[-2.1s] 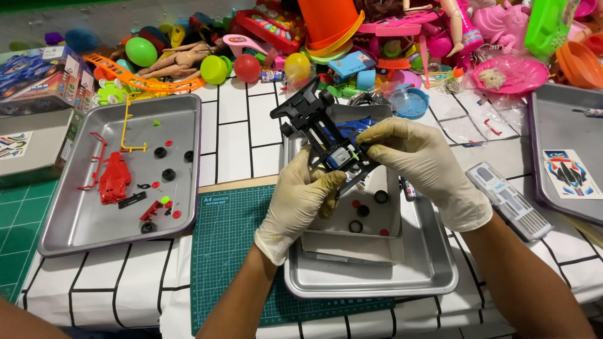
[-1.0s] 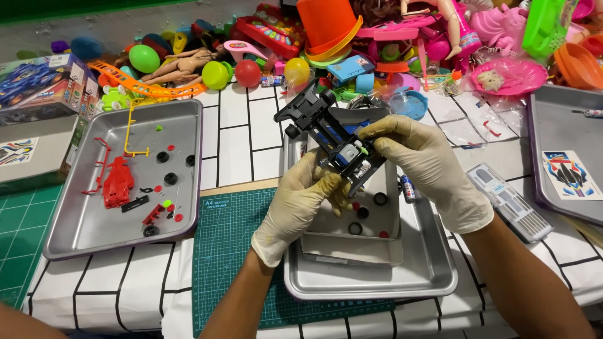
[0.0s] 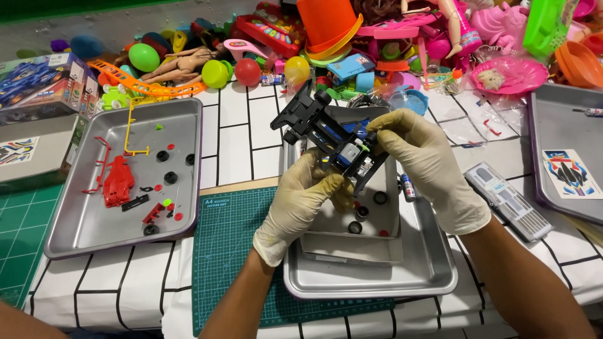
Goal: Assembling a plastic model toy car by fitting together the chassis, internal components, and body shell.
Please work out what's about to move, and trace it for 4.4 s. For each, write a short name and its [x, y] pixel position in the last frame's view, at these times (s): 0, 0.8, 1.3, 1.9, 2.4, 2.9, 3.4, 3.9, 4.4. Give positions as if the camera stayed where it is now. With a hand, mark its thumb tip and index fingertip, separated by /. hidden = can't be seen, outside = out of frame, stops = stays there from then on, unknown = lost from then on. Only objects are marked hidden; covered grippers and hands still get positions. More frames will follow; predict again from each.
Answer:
black toy car chassis: [329, 137] [327, 135] [326, 136] [332, 163] [358, 163] [341, 196] [292, 168] [316, 178] [330, 186]
small black wheel: [362, 213] [362, 213] [362, 213] [362, 213] [362, 213] [362, 213] [358, 194] [354, 175] [349, 154]
left hand: [350, 177]/[344, 156] [348, 177]/[341, 151] [347, 176]/[341, 151] [333, 184]/[335, 163] [352, 188]/[340, 142] [352, 173]/[344, 143] [288, 144]/[278, 130] [316, 153]/[304, 139] [335, 164]/[323, 140]
right hand: [373, 132]/[372, 122] [368, 135]/[373, 128] [369, 136]/[374, 129] [371, 128]/[370, 119] [386, 118]/[382, 110] [366, 135]/[351, 137] [364, 219]/[355, 202] [374, 160]/[353, 165] [352, 161]/[354, 141]

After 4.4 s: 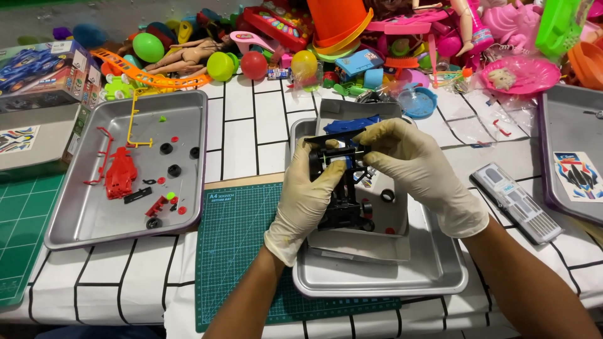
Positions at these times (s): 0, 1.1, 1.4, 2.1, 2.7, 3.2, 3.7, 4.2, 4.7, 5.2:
black toy car chassis: [339, 183] [340, 183] [341, 184] [342, 186] [343, 186] [341, 183] [341, 183] [340, 183] [340, 181] [330, 170]
small black wheel: [361, 151] [360, 154] [360, 154] [362, 156] [362, 156] [362, 151] [361, 151] [360, 150] [360, 154] [328, 134]
left hand: [345, 160]/[333, 135] [342, 158]/[328, 137] [334, 166]/[320, 144] [348, 160]/[329, 135] [350, 158]/[333, 134] [345, 162]/[329, 137] [348, 162]/[331, 140] [348, 162]/[333, 140] [351, 158]/[332, 134] [327, 150]/[304, 140]
right hand: [362, 158]/[364, 138] [360, 157]/[360, 140] [357, 158]/[357, 143] [355, 158]/[356, 144] [357, 158]/[357, 148] [360, 152]/[361, 138] [362, 154]/[362, 141] [359, 152]/[357, 138] [352, 169]/[357, 130] [353, 177]/[348, 149]

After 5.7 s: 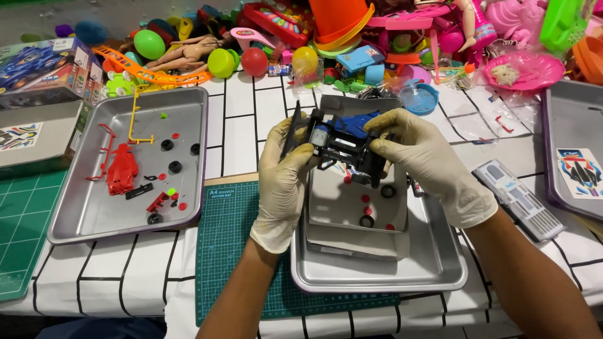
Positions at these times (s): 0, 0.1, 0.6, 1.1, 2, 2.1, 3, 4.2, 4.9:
black toy car chassis: [339, 147] [337, 140] [324, 143] [328, 135] [358, 184] [359, 175] [305, 134] [328, 145] [321, 149]
small black wheel: [318, 116] [323, 103] [320, 105] [312, 101] hidden hidden hidden hidden hidden
blue and white battery: [416, 187] [416, 187] [416, 187] [416, 187] [416, 187] [416, 187] hidden [370, 133] [319, 135]
open cardboard parts box: [359, 176] [359, 176] [359, 176] [359, 176] [359, 176] [359, 176] [359, 176] [346, 180] [349, 182]
left hand: [316, 151]/[302, 122] [321, 147]/[302, 117] [308, 141]/[301, 122] [306, 147]/[301, 126] [352, 180]/[351, 148] [353, 175]/[350, 138] [299, 143]/[287, 114] [317, 153]/[298, 129] [311, 150]/[313, 120]
right hand: [369, 144]/[370, 124] [368, 144]/[370, 125] [358, 163]/[358, 138] [365, 147]/[364, 121] [371, 129]/[368, 113] [389, 103]/[374, 104] [435, 145]/[442, 153] [371, 149]/[368, 114] [322, 133]/[313, 117]

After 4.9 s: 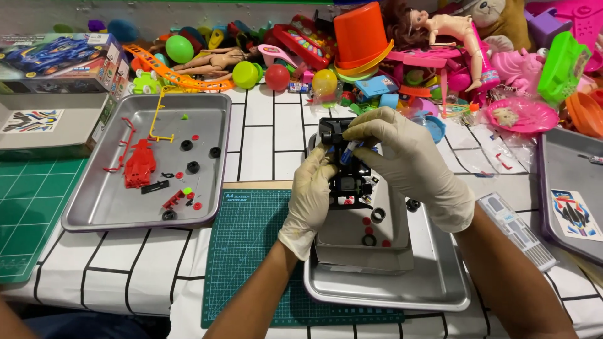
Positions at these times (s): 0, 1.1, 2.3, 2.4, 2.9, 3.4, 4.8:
black toy car chassis: [343, 165] [344, 162] [345, 164] [346, 166] [350, 171] [352, 173] [346, 163]
blue and white battery: [349, 152] [340, 156] hidden hidden hidden hidden [362, 146]
left hand: [333, 165]/[337, 138] [331, 162]/[330, 134] [336, 162]/[315, 130] [337, 164]/[317, 132] [342, 170]/[325, 133] [339, 168]/[312, 132] [335, 164]/[307, 125]
right hand: [351, 150]/[346, 135] [350, 155]/[345, 141] [358, 135]/[359, 128] [351, 154]/[356, 134] [358, 150]/[361, 141] [369, 143]/[364, 134] [360, 164]/[355, 129]

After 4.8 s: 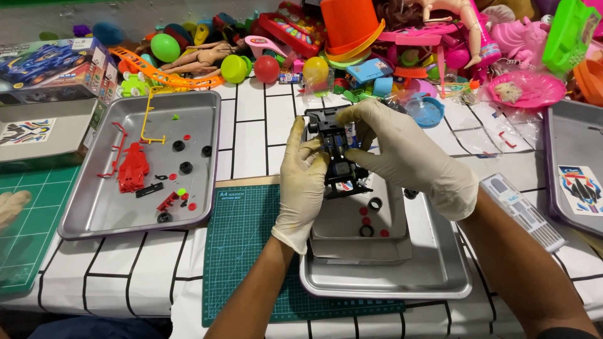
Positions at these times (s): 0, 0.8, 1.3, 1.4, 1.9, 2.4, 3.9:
black toy car chassis: [336, 153] [338, 151] [337, 151] [338, 151] [339, 149] [336, 145] [309, 142]
left hand: [325, 155]/[294, 117] [328, 158]/[298, 118] [331, 156]/[303, 119] [330, 157]/[302, 119] [327, 156]/[303, 121] [323, 155]/[299, 122] [300, 155]/[271, 122]
right hand: [349, 154]/[342, 118] [336, 147]/[330, 120] [338, 146]/[340, 119] [338, 147]/[337, 122] [357, 119]/[353, 94] [371, 112]/[364, 105] [366, 182]/[358, 172]

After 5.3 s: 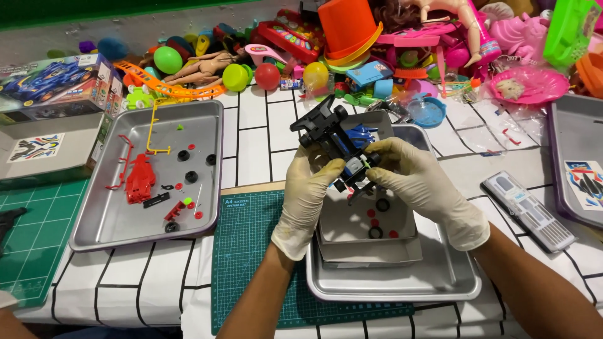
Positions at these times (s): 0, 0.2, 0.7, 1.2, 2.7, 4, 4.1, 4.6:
black toy car chassis: [336, 147] [334, 146] [339, 147] [345, 149] [342, 148] [352, 142] [352, 140] [351, 137]
small black wheel: [373, 158] [373, 159] [376, 161] [380, 162] [378, 160] [386, 153] stops
left hand: [348, 161]/[329, 140] [364, 166]/[346, 144] [362, 166]/[347, 140] [367, 171]/[353, 144] [357, 166]/[346, 143] [373, 177]/[356, 137] [370, 176]/[355, 137] [363, 173]/[350, 137]
right hand: [362, 175]/[363, 152] [362, 175]/[363, 152] [370, 159]/[366, 154] [379, 155]/[376, 159] [374, 159]/[375, 164] [381, 151]/[373, 151] [385, 148]/[376, 149] [370, 162]/[374, 153]

